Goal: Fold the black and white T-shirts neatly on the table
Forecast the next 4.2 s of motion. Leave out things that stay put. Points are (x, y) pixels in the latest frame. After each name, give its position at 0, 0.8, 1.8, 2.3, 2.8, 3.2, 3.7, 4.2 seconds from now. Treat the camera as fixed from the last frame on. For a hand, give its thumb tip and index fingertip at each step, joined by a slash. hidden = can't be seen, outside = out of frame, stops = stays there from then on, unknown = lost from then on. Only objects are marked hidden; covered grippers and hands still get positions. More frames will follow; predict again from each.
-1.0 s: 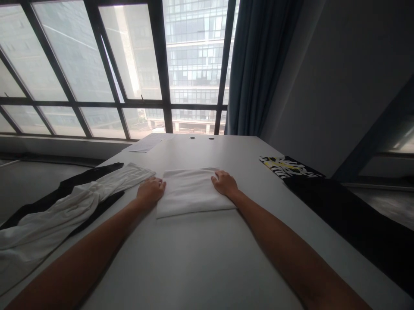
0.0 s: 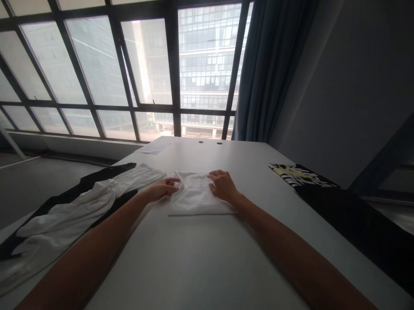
left hand: (179, 190)/(180, 182) (179, 181)/(177, 179) (189, 189)/(193, 180) (197, 190)/(193, 182) (199, 183)/(195, 176) (200, 183)/(194, 175) (196, 206)/(198, 194) (192, 198)/(193, 190)
right hand: (209, 184)/(206, 177) (187, 173)/(183, 174) (214, 187)/(217, 179) (215, 186)/(220, 177) (209, 192)/(208, 183) (207, 189)/(212, 180) (221, 177)/(228, 173) (222, 178)/(227, 180)

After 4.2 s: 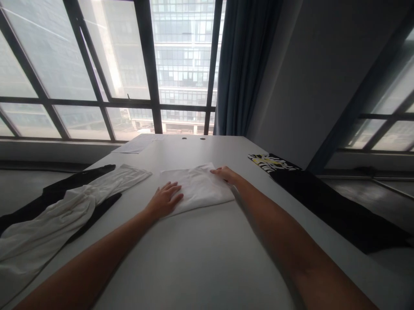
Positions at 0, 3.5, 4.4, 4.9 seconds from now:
folded white T-shirt: (194, 188) (325, 193) stops
white short-sleeved T-shirt: (71, 209) hidden (172, 201) (179, 189)
right hand: (209, 172)/(214, 174) (222, 175)/(224, 171) (201, 194)/(185, 184) (230, 164)/(225, 162)

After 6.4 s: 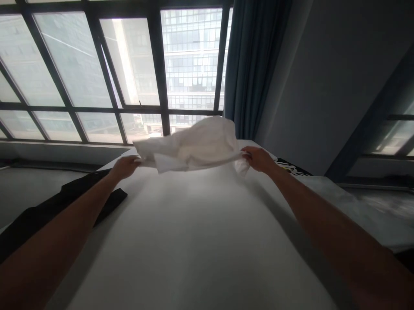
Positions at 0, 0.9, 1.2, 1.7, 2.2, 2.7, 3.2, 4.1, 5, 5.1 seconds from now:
white short-sleeved T-shirt: (193, 148) (201, 187) (204, 187) (206, 197) (198, 185) (201, 189) (202, 188) (193, 191) (189, 197) (190, 196)
right hand: (246, 156)/(241, 154) (259, 186)/(254, 183) (265, 189)/(264, 188) (244, 184)/(239, 176) (251, 176)/(251, 177) (243, 183)/(243, 175) (242, 185)/(238, 179) (236, 188)/(237, 180) stops

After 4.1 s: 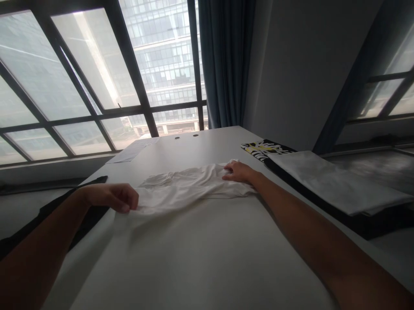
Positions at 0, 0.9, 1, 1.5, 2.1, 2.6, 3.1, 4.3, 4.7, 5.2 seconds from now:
white short-sleeved T-shirt: (181, 188) (178, 195) (178, 194) (181, 188) (183, 190) (185, 182) (181, 183) stops
right hand: (223, 177)/(224, 169) (224, 177)/(224, 169) (224, 178)/(225, 169) (224, 175)/(225, 165) (226, 175)/(232, 164) (238, 172)/(241, 171) (239, 177)/(243, 175) (224, 156)/(233, 156) (241, 156)/(240, 156) (242, 146)/(241, 144)

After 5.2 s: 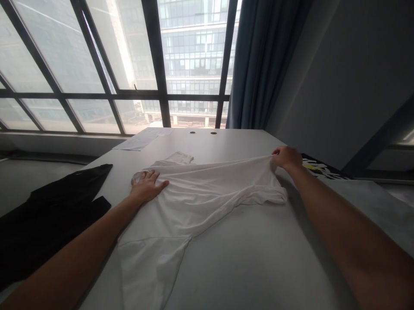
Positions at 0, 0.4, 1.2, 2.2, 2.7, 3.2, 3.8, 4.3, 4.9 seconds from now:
white short-sleeved T-shirt: (195, 191) (192, 194) (199, 188) (195, 184) (194, 183) (199, 189) (202, 191) (206, 197) (200, 194)
left hand: (168, 181)/(159, 172) (170, 184)/(164, 174) (186, 156)/(183, 158) (165, 205)/(166, 191) (165, 207)/(167, 192) (161, 208)/(163, 194) (165, 277)/(165, 251) (156, 295)/(153, 269) (169, 228)/(171, 202)
right hand: (276, 158)/(274, 155) (224, 178)/(226, 170) (222, 177)/(226, 168) (272, 188)/(281, 186) (270, 187)/(275, 187) (295, 191)/(294, 180) (304, 201)/(301, 192) (315, 216)/(303, 205) (273, 200)/(276, 190)

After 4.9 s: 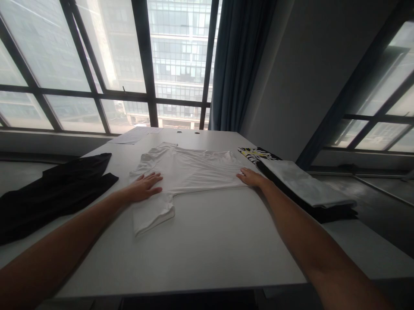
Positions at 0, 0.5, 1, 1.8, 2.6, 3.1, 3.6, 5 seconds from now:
white short-sleeved T-shirt: (186, 171) (190, 175) (190, 181) (190, 180) (190, 172) (190, 170) (192, 169) (195, 173)
left hand: (165, 189)/(165, 177) (164, 177)/(162, 178) (168, 157)/(169, 156) (170, 158)/(165, 154) (161, 165)/(160, 159) (145, 184)/(147, 182) (141, 197)/(141, 194) (148, 201)/(147, 202)
right hand: (236, 175)/(239, 170) (228, 162)/(233, 157) (222, 157)/(225, 151) unknown

